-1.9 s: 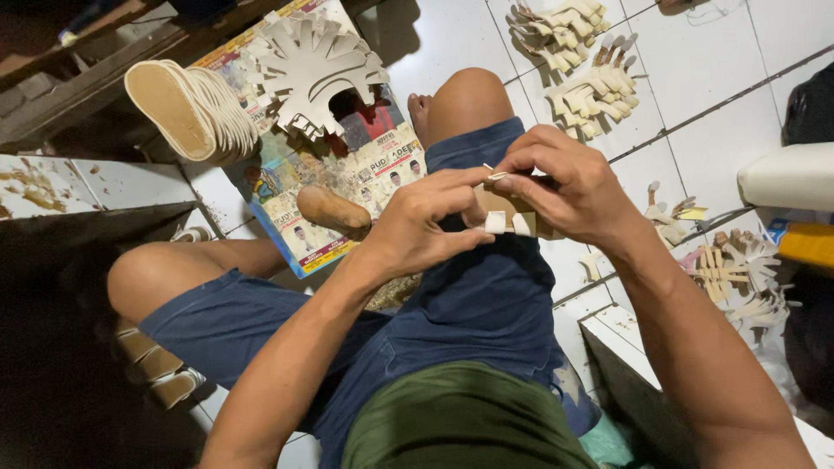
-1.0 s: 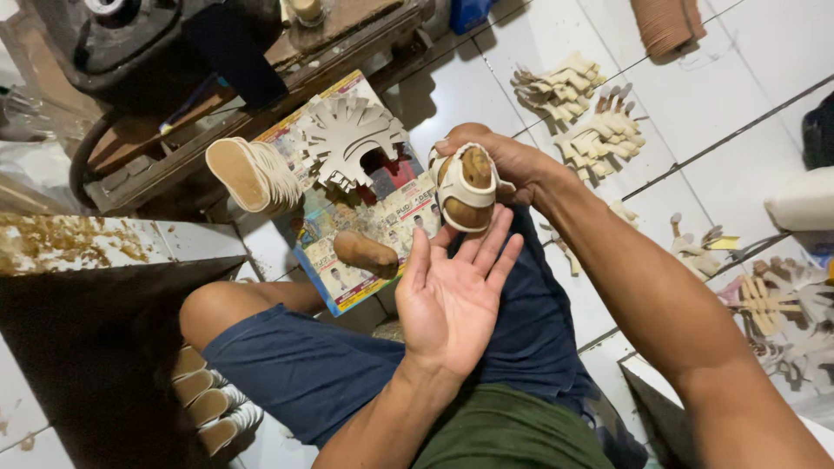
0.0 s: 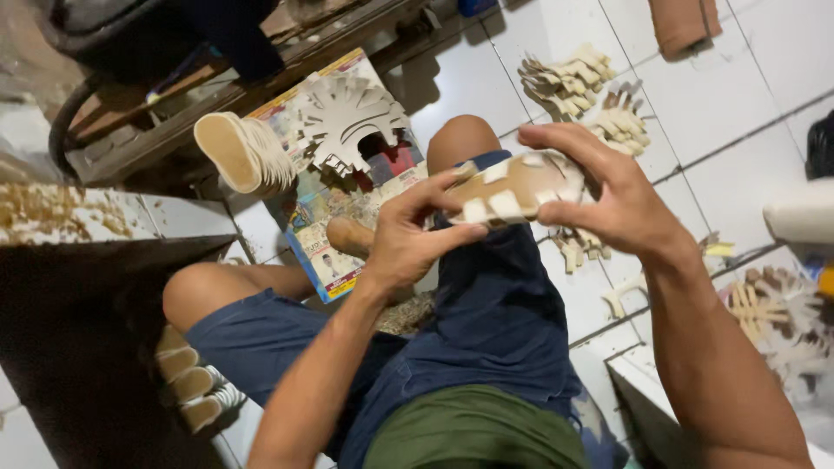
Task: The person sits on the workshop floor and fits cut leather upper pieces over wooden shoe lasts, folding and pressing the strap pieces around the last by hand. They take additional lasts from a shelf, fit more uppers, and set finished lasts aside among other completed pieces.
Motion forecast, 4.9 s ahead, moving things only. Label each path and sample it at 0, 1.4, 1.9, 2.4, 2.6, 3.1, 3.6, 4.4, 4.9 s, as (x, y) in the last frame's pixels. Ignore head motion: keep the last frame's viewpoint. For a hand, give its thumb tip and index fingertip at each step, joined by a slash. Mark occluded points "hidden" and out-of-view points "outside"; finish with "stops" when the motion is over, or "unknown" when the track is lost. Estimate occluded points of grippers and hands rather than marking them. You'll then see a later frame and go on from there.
white strap sandal on a wooden last: (513, 190) (512, 215) (492, 177) (471, 197) (455, 202) (370, 225) (377, 238) (382, 256) (374, 245)
left hand: (474, 233)/(459, 213) (485, 239)/(471, 227) (496, 228)/(448, 207) (452, 241)/(439, 180) (442, 240)/(427, 183) (322, 207)/(378, 186) (334, 219)/(388, 206) (350, 240)/(382, 229) (340, 226)/(377, 214)
right hand: (525, 216)/(524, 136) (503, 209)/(487, 165) (549, 194)/(539, 148) (473, 227)/(474, 184) (459, 231)/(472, 179) (450, 234)/(435, 214) (414, 272)/(406, 242) (405, 285)/(391, 246) (402, 274)/(405, 250)

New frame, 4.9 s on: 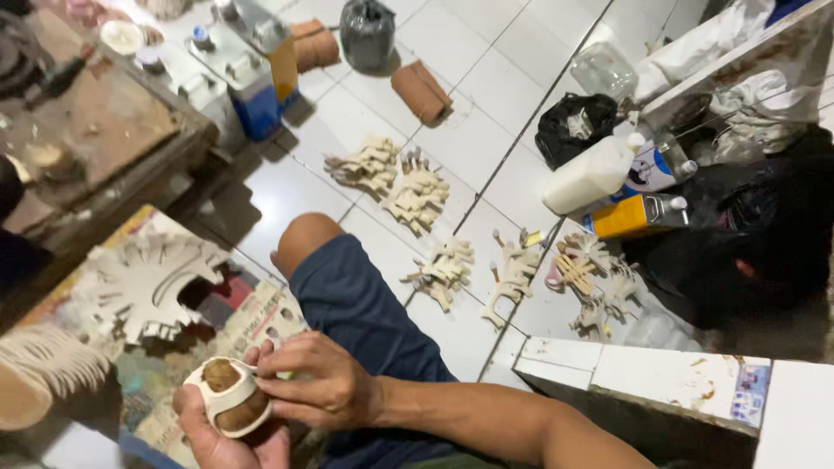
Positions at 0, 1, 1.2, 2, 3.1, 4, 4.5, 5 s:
white strap sandal on a wooden last: (229, 395) (280, 318) (285, 325) (280, 358) (335, 456) (199, 425) (226, 394) (288, 397)
left hand: (182, 395)/(226, 359) (264, 399)/(210, 349) (272, 394)/(224, 346) (234, 397)/(244, 356) (277, 464)/(296, 459) outside/(138, 398) outside/(105, 456) (310, 424)/(206, 455)
right hand: (269, 408)/(259, 383) (299, 360)/(267, 330) (296, 367)/(267, 328) (273, 363)/(244, 358) (310, 449)/(284, 433) outside/(237, 443) (259, 394)/(239, 410) (246, 374)/(236, 399)

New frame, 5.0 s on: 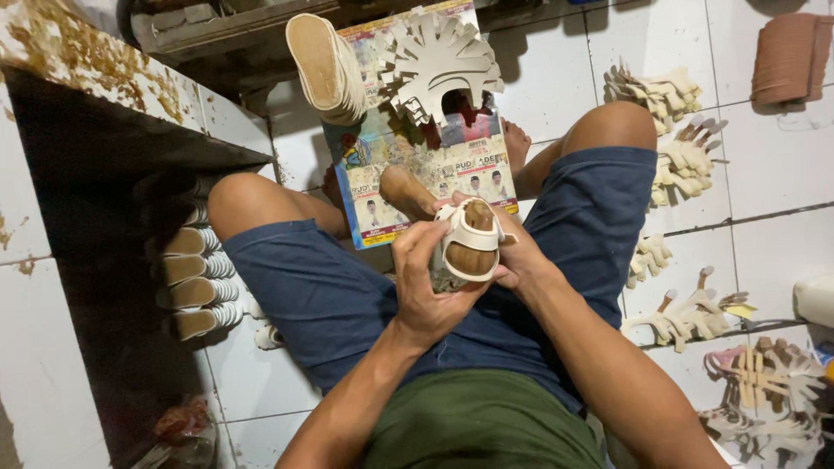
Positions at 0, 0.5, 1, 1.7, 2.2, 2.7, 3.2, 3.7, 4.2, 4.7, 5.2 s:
white strap sandal on a wooden last: (469, 240) (468, 243) (450, 252) (286, 327) (283, 348) (280, 363) stops
brown wooden shoe last: (408, 193) (408, 193) (408, 193) (408, 193) (408, 193) (380, 196) (426, 196) (466, 194) (436, 168) (469, 199) (456, 202)
tan insole with white edge: (315, 61) (315, 61) (315, 61) (315, 61) (315, 61) (315, 61) (308, 52) (290, 77) (417, 151) (461, 179) (451, 184)
left hand: (504, 275)/(442, 227) (499, 274)/(450, 237) (413, 238)/(437, 221) (240, 347)/(255, 325) (250, 352)/(259, 355) (201, 313)/(177, 326) (313, 31)/(256, 6) (284, 47)/(296, 40) (466, 207)/(403, 154) (493, 255)/(429, 144) (476, 243)/(423, 146)
right hand: (465, 195)/(442, 208) (459, 200)/(435, 214) (447, 213)/(438, 179) (460, 209)/(454, 201) (503, 217)/(504, 207) (362, 219)/(366, 172) (416, 199)/(415, 169) (477, 200)/(461, 172) (443, 211)/(462, 152) (474, 246)/(509, 203) (470, 243)/(492, 198)

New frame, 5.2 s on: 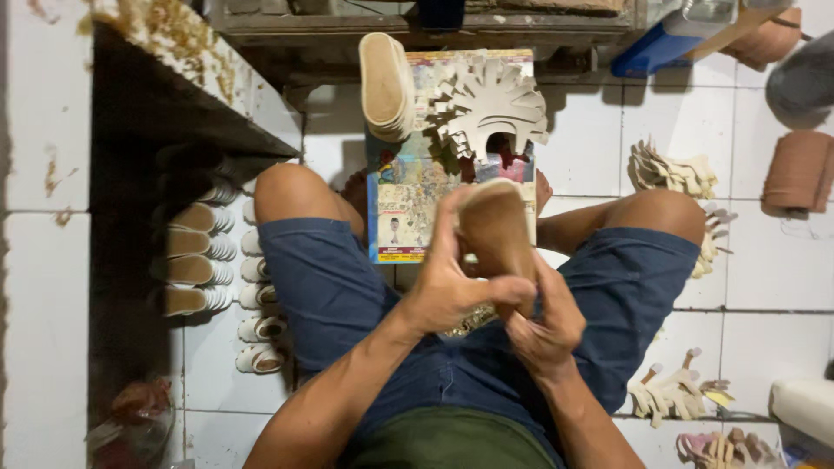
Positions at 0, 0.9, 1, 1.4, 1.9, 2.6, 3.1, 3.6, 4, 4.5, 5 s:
brown wooden shoe last: (498, 244) (516, 143) (514, 131) (494, 98) (516, 213) (469, 234) (490, 341) (477, 418) (463, 437) (463, 445) (462, 447)
tan insole with white edge: (493, 224) (510, 160) (510, 151) (508, 168) (507, 195) hidden hidden hidden hidden hidden hidden
cream leather upper with radiating straps: (493, 107) (482, 88) (486, 84) (620, 76) (584, 219) (586, 206) (478, 305) (470, 390) (462, 413) (477, 406) (471, 406)
left hand: (521, 291)/(483, 186) (543, 183)/(525, 105) (546, 167)/(523, 85) (510, 110)/(472, 73) (541, 283)/(500, 148) (487, 256)/(463, 180) (497, 378)/(503, 272) (494, 468)/(498, 346) outside/(458, 359) (463, 421)/(464, 374) (458, 421)/(457, 376)
right hand: (502, 287)/(536, 249) (479, 86)/(473, 72) (486, 68)/(482, 58) (627, 69)/(610, 61) (516, 266)/(557, 231) (578, 237)/(603, 217) (500, 323)/(533, 231) (489, 394)/(472, 355) (469, 414)/(456, 373) (477, 417)/(462, 373) (477, 419)/(461, 381)

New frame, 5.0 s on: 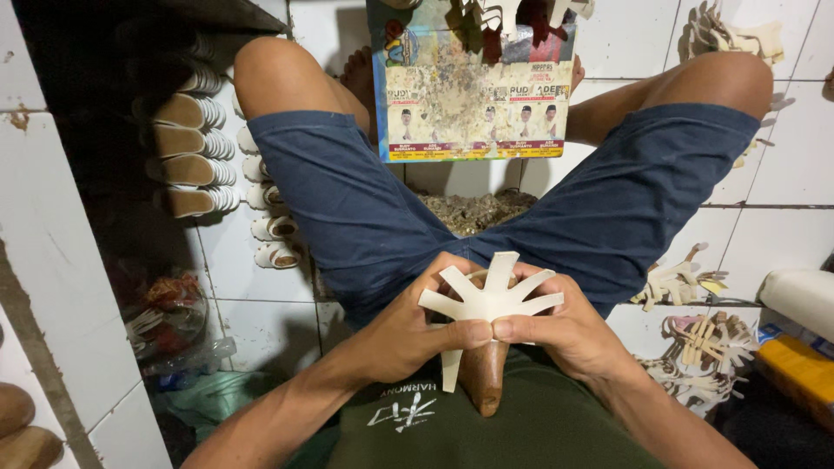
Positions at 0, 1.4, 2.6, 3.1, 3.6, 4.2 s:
brown wooden shoe last: (485, 352) (463, 361) (459, 375) (463, 377) (494, 373) (529, 361)
tan insole with white edge: hidden (463, 296) (444, 313) (445, 312) (490, 306) (543, 298)
cream leather upper with radiating straps: (487, 306) (448, 325) (440, 344) (443, 344) (496, 324) (544, 334)
left hand: (483, 332)/(480, 286) (445, 346)/(435, 292) (438, 368)/(457, 315) (447, 367)/(446, 301) (489, 358)/(491, 291) (487, 329)/(491, 326)
right hand: (500, 327)/(483, 289) (488, 340)/(487, 332) (474, 340)/(472, 340) (482, 340)/(442, 267) (507, 349)/(485, 308) (578, 345)/(554, 288)

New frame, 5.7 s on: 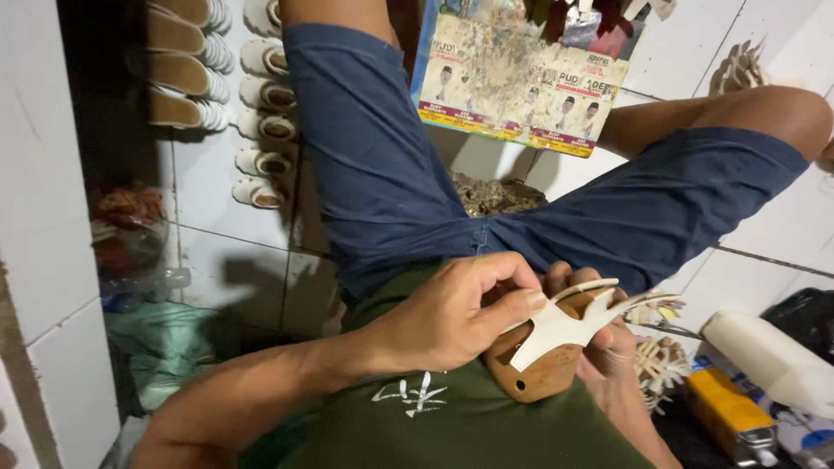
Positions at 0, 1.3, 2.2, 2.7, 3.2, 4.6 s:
brown wooden shoe last: (541, 352) (509, 356) (512, 365) (515, 366) (531, 361) (482, 337)
tan insole with white edge: hidden (517, 277) hidden hidden hidden (480, 277)
cream leather upper with radiating straps: (563, 326) (528, 314) (538, 329) (538, 337) (554, 363) (479, 312)
left hand: (539, 302)/(535, 308) (535, 335)/(529, 279) (544, 351)/(531, 279) (530, 353)/(532, 301) (537, 396)/(545, 338) (473, 314)/(479, 264)
right hand: (607, 342)/(592, 309) (519, 354)/(547, 228) (537, 270)/(549, 279) (583, 317)/(576, 284) (582, 370)/(575, 339) (526, 292)/(510, 274)

